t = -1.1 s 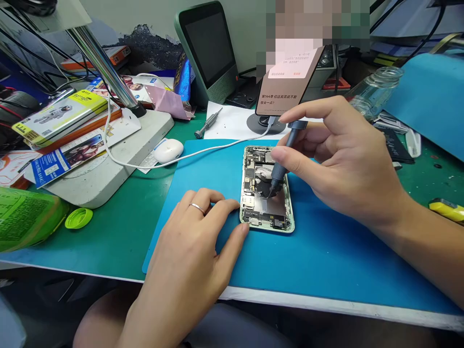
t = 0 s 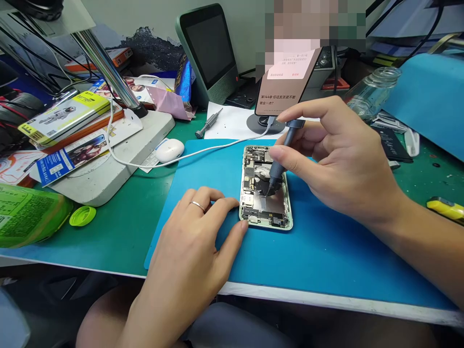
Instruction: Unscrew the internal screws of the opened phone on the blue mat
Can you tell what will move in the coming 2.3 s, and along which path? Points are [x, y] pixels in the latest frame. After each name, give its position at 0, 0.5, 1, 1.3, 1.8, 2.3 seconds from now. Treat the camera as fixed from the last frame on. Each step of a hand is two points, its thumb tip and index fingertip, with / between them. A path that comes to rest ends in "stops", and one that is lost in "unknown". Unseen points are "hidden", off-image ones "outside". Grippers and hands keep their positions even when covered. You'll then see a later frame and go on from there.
dark gray precision screwdriver: [282, 158] [283, 155] [290, 147] [301, 137] stops
left hand: [239, 216]/[239, 206] [239, 216]/[239, 205] [252, 205]/[256, 201] [262, 190]/[263, 199] [256, 191]/[256, 204] [245, 202]/[246, 213]
right hand: [270, 153]/[278, 126] [269, 154]/[278, 125] [275, 141]/[289, 115] [284, 131]/[302, 106] [287, 132]/[300, 107] [285, 130]/[299, 105]

